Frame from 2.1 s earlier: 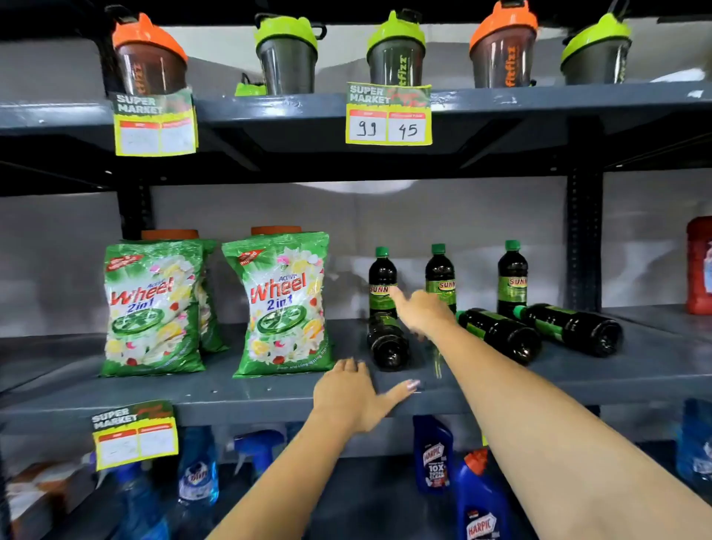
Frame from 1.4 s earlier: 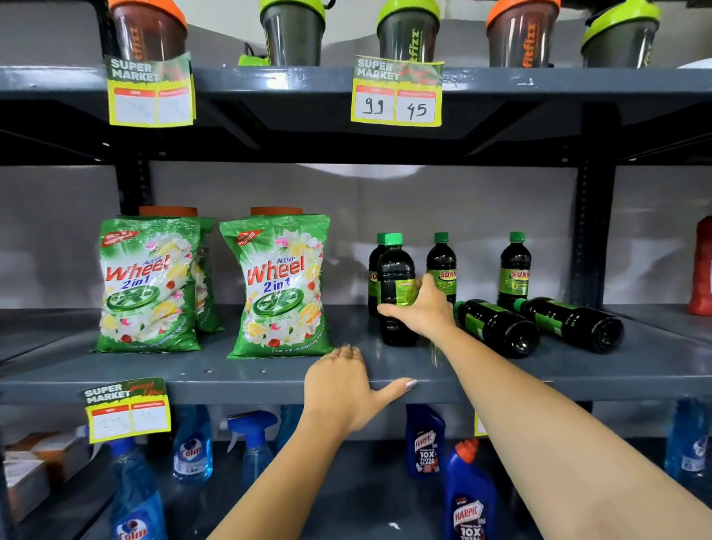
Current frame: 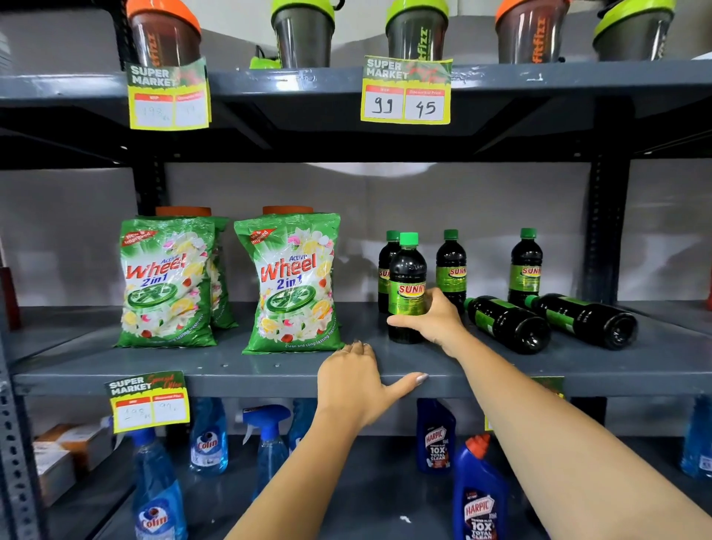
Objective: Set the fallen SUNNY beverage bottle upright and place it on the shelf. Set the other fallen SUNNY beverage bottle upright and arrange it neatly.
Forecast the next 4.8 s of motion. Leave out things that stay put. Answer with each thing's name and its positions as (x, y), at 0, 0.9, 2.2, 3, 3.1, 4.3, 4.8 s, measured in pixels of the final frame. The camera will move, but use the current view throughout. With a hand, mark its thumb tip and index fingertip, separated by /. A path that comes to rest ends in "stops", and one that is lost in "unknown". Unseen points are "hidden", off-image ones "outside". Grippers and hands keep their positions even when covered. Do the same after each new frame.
dark SUNNY bottle with green cap: (506, 323) (506, 323) (505, 323) (485, 291) (484, 291) (482, 292) (495, 302)
left hand: (422, 374)/(368, 368) (420, 380)/(367, 366) (485, 380)/(471, 365) (473, 387)/(467, 362) (475, 385)/(467, 366) (483, 380)/(468, 368) (481, 381)/(467, 363)
right hand: (387, 321)/(416, 300) (387, 342)/(422, 306) (476, 306)/(509, 302) (467, 301)/(491, 284) (473, 304)/(490, 285) (464, 317)/(487, 292) (475, 334)/(503, 303)

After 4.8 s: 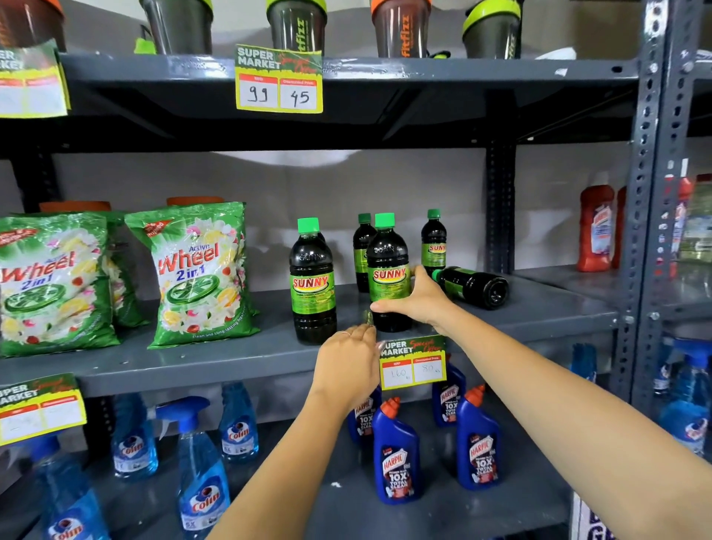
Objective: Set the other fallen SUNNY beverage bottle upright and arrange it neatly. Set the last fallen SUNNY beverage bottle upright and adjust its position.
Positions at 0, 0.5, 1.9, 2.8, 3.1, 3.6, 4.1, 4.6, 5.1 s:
dark SUNNY bottle with green cap: (472, 286) (472, 286) (468, 258) (468, 258) (463, 258) (464, 259) (488, 264) (493, 267) (493, 267)
left hand: (377, 347)/(368, 334) (377, 348)/(369, 328) (480, 329)/(453, 312) (473, 333)/(452, 314) (474, 336)/(452, 319) (472, 334)/(452, 317) (475, 330)/(455, 308) (483, 318)/(465, 295) (422, 312)/(396, 301)
right hand: (371, 307)/(400, 277) (385, 274)/(428, 244) (451, 276)/(474, 259) (456, 282)/(464, 262) (453, 290)/(451, 273) (453, 292)/(465, 273) (479, 306)/(478, 282) (487, 308)/(489, 277) (485, 308)/(495, 273)

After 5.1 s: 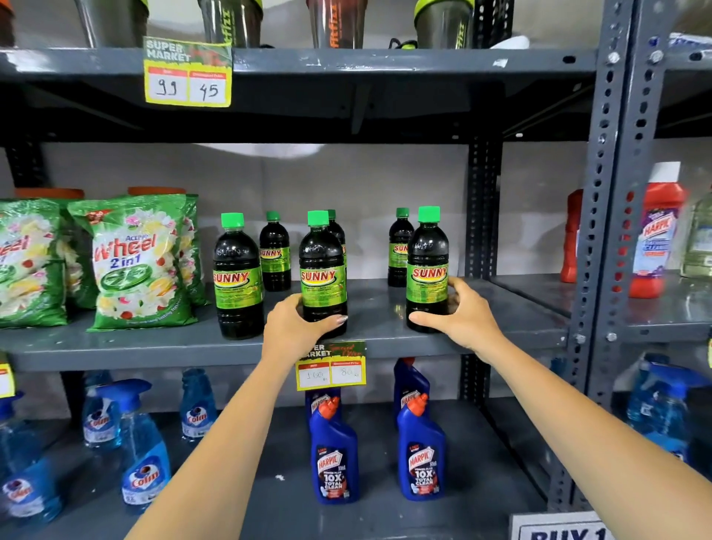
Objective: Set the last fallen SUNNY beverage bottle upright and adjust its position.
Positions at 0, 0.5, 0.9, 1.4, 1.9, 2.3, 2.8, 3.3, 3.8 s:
left hand: (344, 315)/(324, 302) (353, 315)/(331, 302) (282, 298)/(264, 275) (238, 323)/(223, 303) (239, 326)/(223, 307) (238, 328)/(225, 312) (231, 319)/(207, 305) (343, 320)/(321, 310) (344, 324)/(319, 311)
right hand: (411, 315)/(435, 278) (412, 318)/(442, 274) (391, 291)/(418, 257) (314, 318)/(334, 291) (315, 317)/(338, 291) (316, 316)/(334, 290) (369, 293)/(397, 270) (409, 322)/(428, 297) (409, 321)/(421, 294)

